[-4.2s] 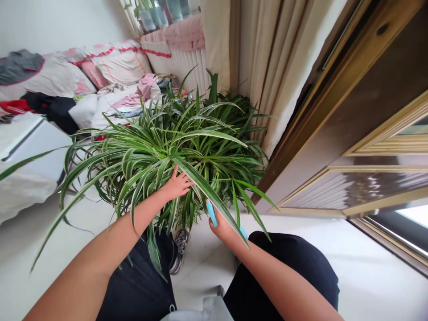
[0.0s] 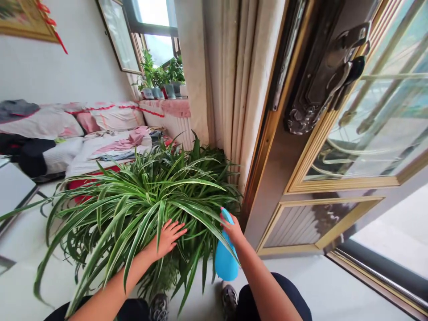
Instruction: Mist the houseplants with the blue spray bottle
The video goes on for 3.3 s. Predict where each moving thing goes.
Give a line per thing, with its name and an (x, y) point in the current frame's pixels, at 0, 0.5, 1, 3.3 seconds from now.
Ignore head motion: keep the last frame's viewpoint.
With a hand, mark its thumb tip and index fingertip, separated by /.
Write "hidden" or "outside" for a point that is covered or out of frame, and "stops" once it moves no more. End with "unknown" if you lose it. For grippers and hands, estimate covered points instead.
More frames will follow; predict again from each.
blue spray bottle: (226, 252) (219, 247) (227, 268) outside
right hand: (221, 217)/(219, 213) (215, 214)/(215, 213) (213, 243)/(214, 241) (207, 306)/(216, 278)

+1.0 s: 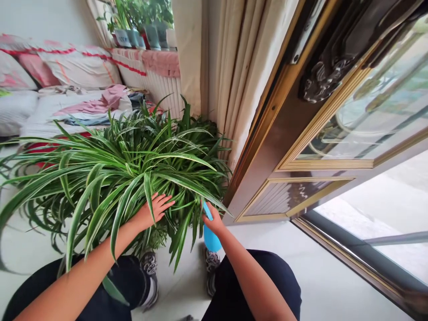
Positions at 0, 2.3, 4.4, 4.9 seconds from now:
blue spray bottle: (211, 233) (198, 292) (180, 291) (91, 307)
right hand: (200, 213)/(201, 211) (193, 265)/(202, 243) unknown

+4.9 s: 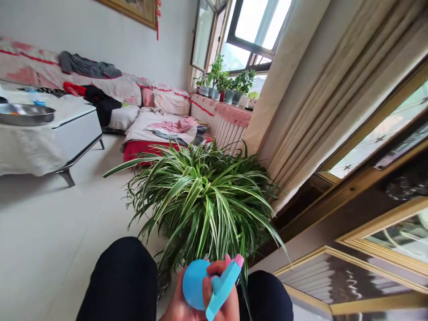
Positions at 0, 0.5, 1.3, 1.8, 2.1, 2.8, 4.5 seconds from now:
blue spray bottle: (204, 284) (205, 282) (231, 256) (216, 286) (212, 285) (213, 290) (183, 284)
right hand: (208, 277)/(210, 275) (216, 265)/(235, 240) (222, 239)/(228, 207) (216, 260)/(229, 228) (215, 268)/(219, 244) (214, 263)/(221, 238) (184, 278)/(195, 243)

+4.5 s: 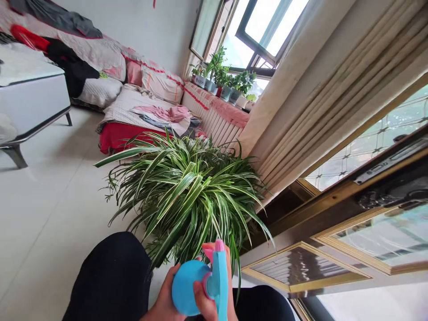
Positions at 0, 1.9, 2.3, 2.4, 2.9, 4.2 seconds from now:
blue spray bottle: (197, 286) (246, 268) (250, 242) (249, 239) (256, 264) (242, 207)
right hand: (197, 280)/(206, 244) (257, 246)/(258, 235) (260, 223)/(259, 218) (260, 221)/(261, 215) (267, 245)/(268, 236) (249, 186)/(247, 182)

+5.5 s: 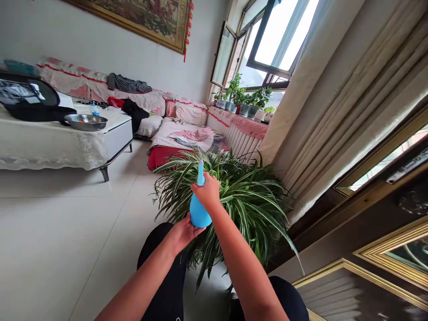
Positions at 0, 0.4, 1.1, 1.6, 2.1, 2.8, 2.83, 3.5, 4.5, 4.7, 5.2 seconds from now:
blue spray bottle: (201, 205) (183, 249) (191, 270) (183, 254) (187, 257) (196, 241) (196, 240) (194, 217) (198, 219) (201, 220) (206, 219)
left hand: (191, 214)/(198, 210) (172, 260)/(180, 256) (199, 272)/(196, 227) (184, 232)/(182, 218) (197, 231)/(195, 212) (204, 222)/(207, 205) (203, 221)/(206, 205) (200, 196)/(199, 194) (204, 197)/(204, 196) (207, 197)/(208, 195) (214, 194)/(215, 193)
right hand: (194, 187)/(196, 182) (181, 223)/(181, 217) (184, 250)/(191, 226) (202, 252)/(201, 235) (197, 248)/(177, 248) (209, 241)/(196, 237) (210, 240)/(196, 236) (205, 221)/(194, 219) (208, 222)/(197, 219) (210, 223)/(200, 220) (213, 223)/(204, 219)

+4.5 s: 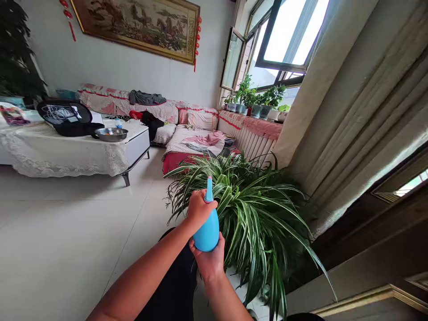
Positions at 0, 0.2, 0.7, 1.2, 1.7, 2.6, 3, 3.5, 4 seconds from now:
blue spray bottle: (207, 225) (210, 226) (215, 225) (217, 225) (217, 228) (216, 206) (215, 208) (233, 273) (250, 277)
left hand: (212, 202)/(213, 201) (215, 202)/(216, 199) (223, 199)/(223, 198) (230, 206)/(228, 195) (227, 204)/(225, 201) (227, 186)/(224, 187) (224, 187)/(221, 189) (234, 271)/(239, 243) (256, 312)/(262, 258)
right hand: (218, 228)/(206, 225) (220, 230)/(209, 226) (223, 230)/(213, 225) (225, 229)/(214, 224) (225, 231)/(215, 226) (224, 214)/(215, 208) (224, 215)/(213, 211) (232, 270)/(237, 249) (243, 268)/(260, 248)

